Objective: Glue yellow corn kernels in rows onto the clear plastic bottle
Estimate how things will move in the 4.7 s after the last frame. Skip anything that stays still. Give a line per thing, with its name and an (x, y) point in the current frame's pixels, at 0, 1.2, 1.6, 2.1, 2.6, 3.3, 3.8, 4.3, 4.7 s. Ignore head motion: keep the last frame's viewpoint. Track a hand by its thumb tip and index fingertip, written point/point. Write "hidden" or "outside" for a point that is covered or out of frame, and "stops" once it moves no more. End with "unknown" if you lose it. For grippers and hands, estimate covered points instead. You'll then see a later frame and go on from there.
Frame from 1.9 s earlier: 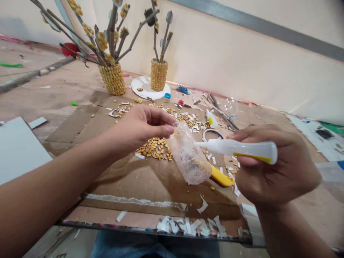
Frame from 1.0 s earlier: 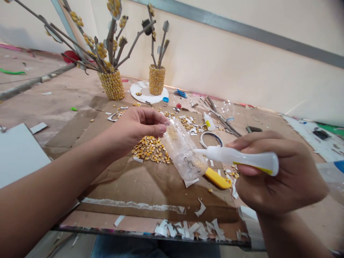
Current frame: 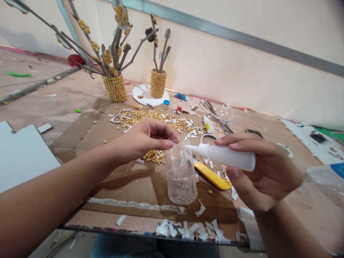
clear plastic bottle: (181, 174) (181, 173) (180, 172) (180, 173) (180, 170) (181, 169) (182, 166) (181, 164) (180, 160)
white glue bottle with yellow label: (226, 156) (221, 152) (227, 166) (224, 161) (230, 167) (231, 172) (223, 159) (230, 160) (229, 170)
left hand: (176, 150)/(176, 145) (177, 148)/(176, 143) (175, 148)/(176, 142) (176, 151)/(176, 144) (175, 147)/(175, 142) (175, 146)/(174, 140) (175, 144)/(174, 139) (175, 142)/(173, 135) (171, 137)/(171, 132)
right hand: (225, 167)/(234, 148) (216, 163)/(232, 145) (229, 173)/(233, 155) (224, 169)/(229, 151) (232, 176)/(231, 158) (234, 178)/(231, 161) (221, 156)/(223, 151) (228, 165)/(233, 149) (230, 175)/(232, 165)

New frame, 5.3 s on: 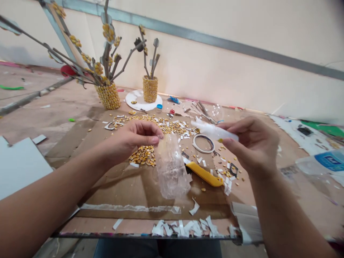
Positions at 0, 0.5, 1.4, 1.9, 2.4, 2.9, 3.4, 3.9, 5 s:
clear plastic bottle: (172, 167) (177, 189) (179, 191) stops
white glue bottle with yellow label: (216, 133) (208, 128) (208, 134) stops
yellow utility knife: (202, 173) (202, 173) (202, 173) (201, 171) (204, 148) (200, 145) (195, 155) (204, 145) (197, 159)
left hand: (163, 144)/(160, 141) (170, 162)/(169, 160) (144, 142)/(148, 143) (149, 146)/(149, 150) (154, 135)/(150, 135) (161, 136)/(156, 133) (174, 150)/(168, 149) (132, 135)/(132, 136) (172, 151)/(167, 157)
right hand: (220, 139)/(230, 134) (207, 132)/(215, 124) (205, 143)/(214, 134) (198, 171)/(198, 165) (204, 156)/(204, 155) (200, 151)/(190, 145) (185, 160)/(182, 158) (194, 146)/(194, 147) (178, 167)/(180, 157)

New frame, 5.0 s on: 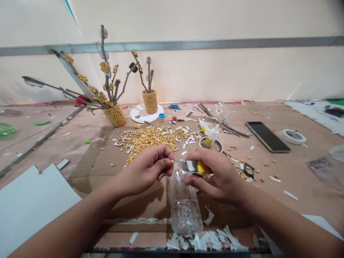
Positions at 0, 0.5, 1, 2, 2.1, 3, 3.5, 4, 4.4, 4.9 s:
yellow utility knife: (199, 167) (202, 181) (197, 169) (207, 168) (209, 168) (203, 161) (203, 162) (200, 166) stops
left hand: (175, 160)/(171, 167) (191, 169)/(185, 174) (186, 162)/(179, 173) (189, 166)/(185, 168) (191, 166)/(187, 169) (181, 174)/(180, 168) (181, 175)/(183, 169) (179, 176)/(180, 170) stops
right hand: (182, 177)/(184, 165) (193, 171)/(184, 171) (183, 180)/(199, 175) (191, 167)/(182, 162) (193, 167)/(183, 165) (191, 170)/(197, 174) (193, 168)/(196, 171) (190, 169)/(191, 173) (191, 170)/(191, 173) (190, 169)/(186, 168)

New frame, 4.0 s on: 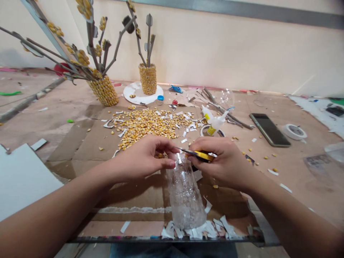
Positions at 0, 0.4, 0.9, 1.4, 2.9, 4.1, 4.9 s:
yellow utility knife: (200, 156) (201, 154) (199, 154) (198, 155) (209, 140) (208, 145) (198, 159)
left hand: (178, 165)/(179, 159) (176, 165)/(181, 160) (178, 164)/(178, 161) (179, 165)/(182, 160) (145, 140)/(149, 144) (173, 134)/(168, 142) (189, 150)/(180, 159)
right hand: (191, 158)/(192, 163) (191, 159)/(191, 163) (190, 159)/(186, 157) (189, 160)/(186, 161) (194, 143)/(197, 150) (193, 149)/(197, 153) (185, 165)/(192, 164)

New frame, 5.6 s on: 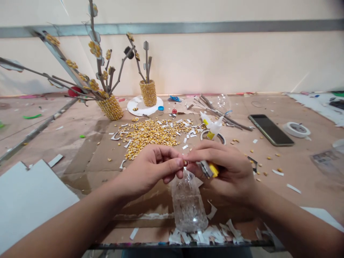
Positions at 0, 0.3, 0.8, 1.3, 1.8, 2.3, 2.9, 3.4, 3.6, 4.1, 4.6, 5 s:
yellow utility knife: (210, 169) (210, 167) (205, 162) (203, 158) (202, 152) (205, 144) (206, 143) (207, 142) (207, 143) (207, 142) (207, 164) (205, 165)
yellow corn kernel: (185, 163) (187, 166) (189, 169) (187, 168) stops
left hand: (188, 161)/(185, 172) (194, 167)/(189, 173) (180, 167)/(180, 163) (180, 167)/(183, 164) (181, 167)/(183, 166) (149, 143)/(149, 144) (138, 155)/(138, 157) (139, 154)/(142, 156) (140, 154)/(144, 156) (149, 151)/(148, 157) (177, 160)/(176, 167) (193, 160)/(185, 161)
right hand: (192, 169)/(183, 165) (192, 167)/(186, 168) (190, 168)/(196, 176) (186, 167)/(191, 173) (186, 164)/(191, 166) (187, 147)/(199, 155) (190, 142)/(200, 159) (189, 145)/(200, 158) (188, 146)/(199, 158) (188, 146)/(200, 158) (186, 167)/(181, 161) (192, 161)/(182, 158)

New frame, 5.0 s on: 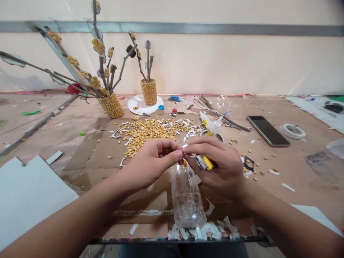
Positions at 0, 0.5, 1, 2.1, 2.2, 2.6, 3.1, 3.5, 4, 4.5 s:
yellow utility knife: (204, 162) (198, 160) (199, 165) (208, 155) (213, 140) (203, 168) (204, 163) (201, 160) (199, 154) (202, 148)
yellow corn kernel: (180, 157) (181, 153) (185, 161) (184, 156) (184, 158) (186, 162) (187, 167) (188, 170) stops
left hand: (193, 157)/(185, 159) (187, 154)/(179, 159) (191, 162)/(179, 170) (187, 160)/(180, 165) (185, 155)/(178, 159) (191, 161)/(187, 166) (181, 165)/(181, 160) (180, 165)/(182, 162) (180, 165)/(181, 164) (177, 156)/(179, 152)
right hand: (192, 159)/(182, 155) (186, 166)/(201, 166) (186, 180)/(198, 168) (199, 152)/(197, 151) (205, 142)/(204, 139) (195, 164)/(184, 162) (192, 171)/(201, 178) (189, 168)/(199, 174) (185, 170)/(192, 163) (189, 159)/(195, 156)

